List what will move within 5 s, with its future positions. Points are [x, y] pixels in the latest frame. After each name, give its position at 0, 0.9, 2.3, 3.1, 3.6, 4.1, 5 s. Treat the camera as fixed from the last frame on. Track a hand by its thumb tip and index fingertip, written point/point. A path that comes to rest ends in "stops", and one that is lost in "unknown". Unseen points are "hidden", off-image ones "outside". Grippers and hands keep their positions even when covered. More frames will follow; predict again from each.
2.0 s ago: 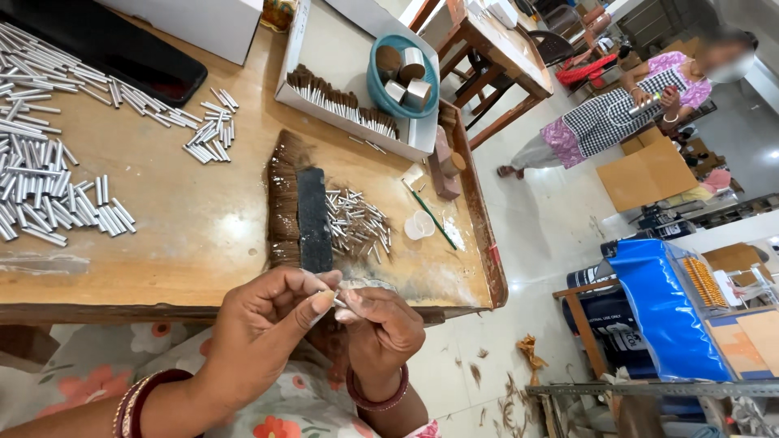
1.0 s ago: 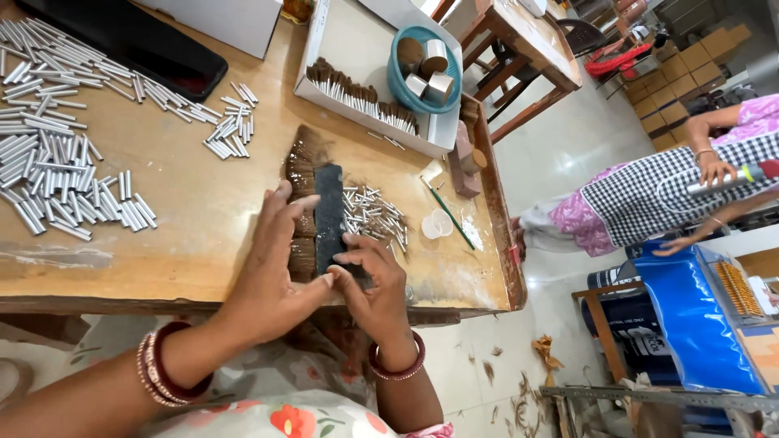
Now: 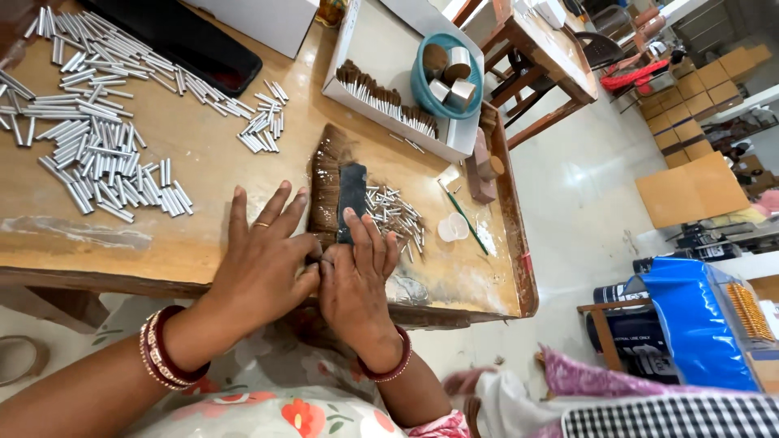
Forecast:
small silver metal ferrule: hidden hidden hidden [377, 276] [374, 286] [375, 296] hidden
tuft of brown bristles: hidden [368, 276] [413, 282] [388, 285] [386, 295] hidden hidden
left hand: [313, 273]/[309, 253] [338, 272]/[335, 273] [118, 88]/[110, 65] [361, 264]/[366, 268] [359, 282]/[363, 281] [361, 294]/[364, 295] [336, 267]/[328, 190]
right hand: [325, 261]/[330, 254] [383, 282]/[380, 277] [402, 278]/[402, 273] [396, 290]/[395, 283] [372, 304]/[395, 289] [373, 298]/[388, 294] [354, 270]/[356, 252]

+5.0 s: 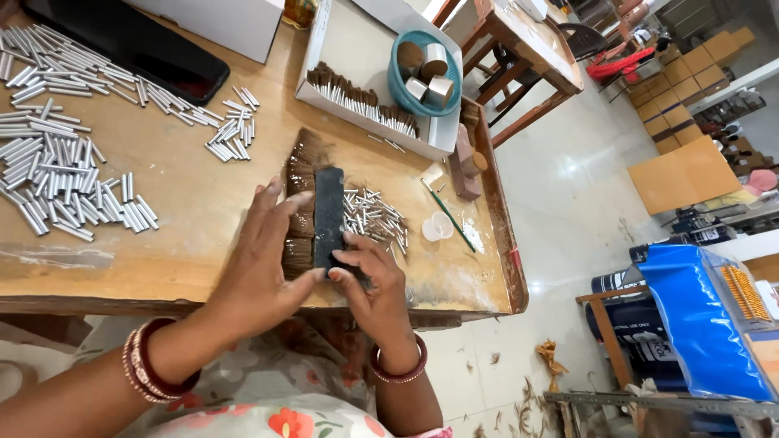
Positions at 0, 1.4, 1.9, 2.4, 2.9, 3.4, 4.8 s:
small silver metal ferrule: hidden hidden hidden hidden [340, 227] [358, 277] [355, 296]
tuft of brown bristles: hidden [339, 279] [335, 282] [368, 280] [352, 279] [369, 284] hidden
left hand: [318, 268]/[304, 191] [329, 279]/[322, 269] [329, 284]/[320, 291] [78, 97]/[72, 89] [324, 237]/[327, 230] [341, 269]/[346, 269] [339, 293]/[348, 294]
right hand: [338, 270]/[340, 252] [347, 286]/[354, 276] [334, 288]/[339, 282] [385, 279]/[386, 273] [369, 284]/[368, 277] [378, 291]/[377, 283] [358, 293]/[366, 294]

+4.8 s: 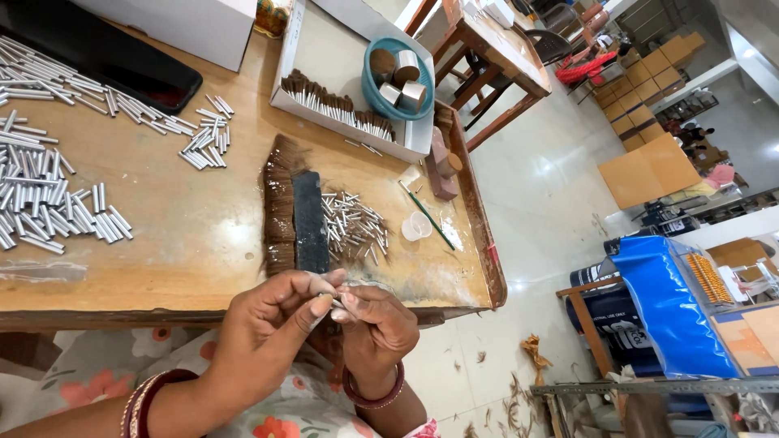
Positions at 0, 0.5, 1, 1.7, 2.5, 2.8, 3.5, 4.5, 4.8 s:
tuft of brown bristles: hidden hidden hidden hidden [323, 285] [326, 288] [325, 291] [338, 285] [351, 288]
left hand: [320, 300]/[329, 300] [316, 306]/[322, 301] [293, 282]/[294, 228] [271, 284]/[268, 251] [315, 287]/[306, 288] [293, 280]/[290, 283] [311, 291]/[300, 297] [321, 263]/[323, 264] [325, 272]/[328, 275]
right hand: [340, 299]/[347, 300] [327, 307]/[341, 305] [316, 275]/[322, 262] [284, 272]/[288, 267] [329, 288]/[332, 278] [343, 289]/[339, 285] [327, 293]/[328, 290] [353, 290]/[350, 284] [361, 294]/[357, 288]

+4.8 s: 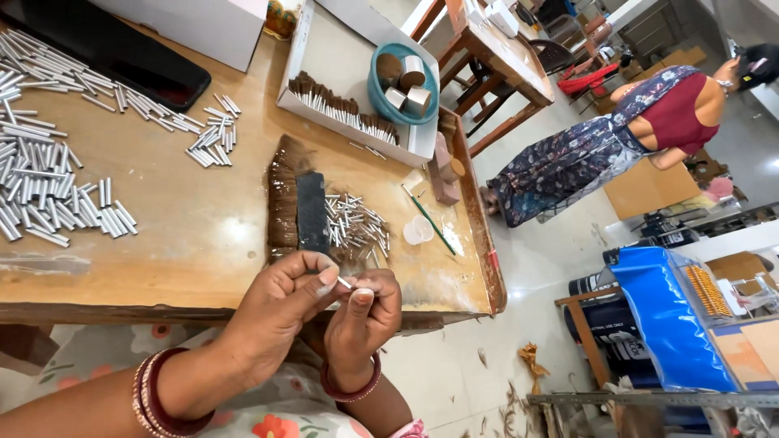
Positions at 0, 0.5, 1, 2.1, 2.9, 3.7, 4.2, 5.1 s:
small silver metal ferrule: [343, 282] [339, 294] [345, 304] hidden hidden hidden hidden hidden
tuft of brown bristles: hidden hidden hidden hidden hidden [312, 282] [317, 298] [336, 292]
left hand: [328, 272]/[332, 275] [325, 291]/[328, 292] [328, 301]/[333, 302] [279, 285]/[288, 230] [249, 268]/[234, 221] [292, 288]/[284, 261] [308, 300]/[301, 301] [193, 182]/[191, 177]
right hand: [365, 295]/[360, 289] [338, 304]/[357, 294] [343, 307]/[359, 300] [320, 267]/[320, 257] [280, 278]/[282, 273] [319, 286]/[326, 276] [338, 293]/[327, 293] [357, 294]/[355, 288]

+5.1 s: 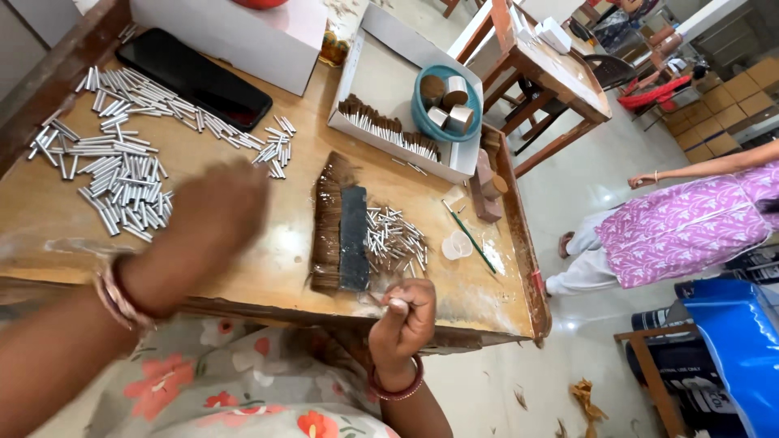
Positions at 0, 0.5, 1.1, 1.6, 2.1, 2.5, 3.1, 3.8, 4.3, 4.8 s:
small silver metal ferrule: hidden hidden [387, 291] [381, 297] [385, 311] [383, 311] [379, 275] hidden hidden hidden
tuft of brown bristles: [376, 298] [392, 295] [396, 298] [391, 302] hidden hidden hidden hidden hidden hidden
left hand: [255, 192]/[253, 187] [176, 137]/[177, 131] [371, 280]/[375, 284] [363, 297]/[368, 294] [369, 306]/[373, 306] [367, 308]/[374, 308] [350, 281]/[354, 257] [316, 249]/[291, 201] [323, 297]/[319, 278] [353, 294]/[342, 298]
right hand: [396, 300]/[394, 295] [405, 292]/[405, 288] [406, 303]/[403, 297] [378, 313]/[400, 299] [383, 315]/[398, 312] [378, 312]/[393, 312] [389, 277]/[393, 277] [339, 290]/[345, 281] [334, 285]/[337, 277] [367, 298]/[373, 292]

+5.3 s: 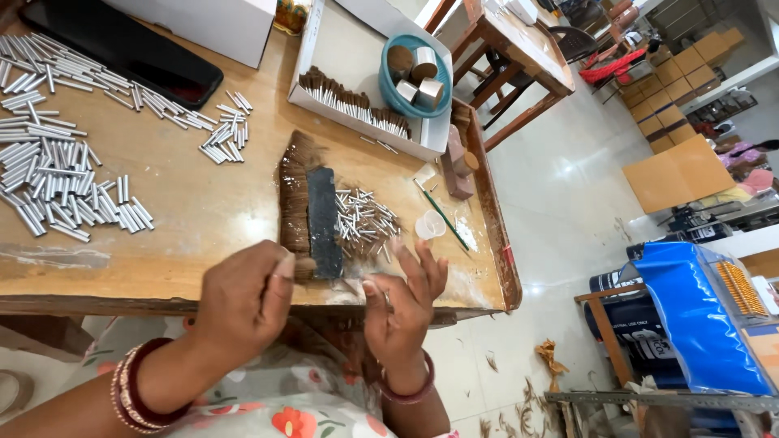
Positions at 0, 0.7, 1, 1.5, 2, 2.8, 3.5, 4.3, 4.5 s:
small silver metal ferrule: hidden hidden hidden hidden [351, 274] [348, 288] [349, 297] hidden hidden
tuft of brown bristles: [354, 285] [339, 288] [371, 284] [376, 279] [362, 282] [360, 295] hidden hidden hidden
left hand: [287, 264]/[286, 267] [322, 286]/[314, 281] [70, 90]/[76, 89] [94, 89]/[72, 58] [338, 266]/[345, 268] [331, 285]/[337, 283] [336, 296]/[341, 299] [324, 271]/[306, 202] [295, 237]/[278, 186]
right hand: [364, 284]/[360, 282] [348, 287]/[350, 283] [384, 283]/[385, 278] [389, 283]/[389, 281] [370, 288]/[368, 282] [342, 302]/[365, 284] [352, 296]/[361, 295] [326, 274]/[333, 264] [319, 268]/[333, 259]

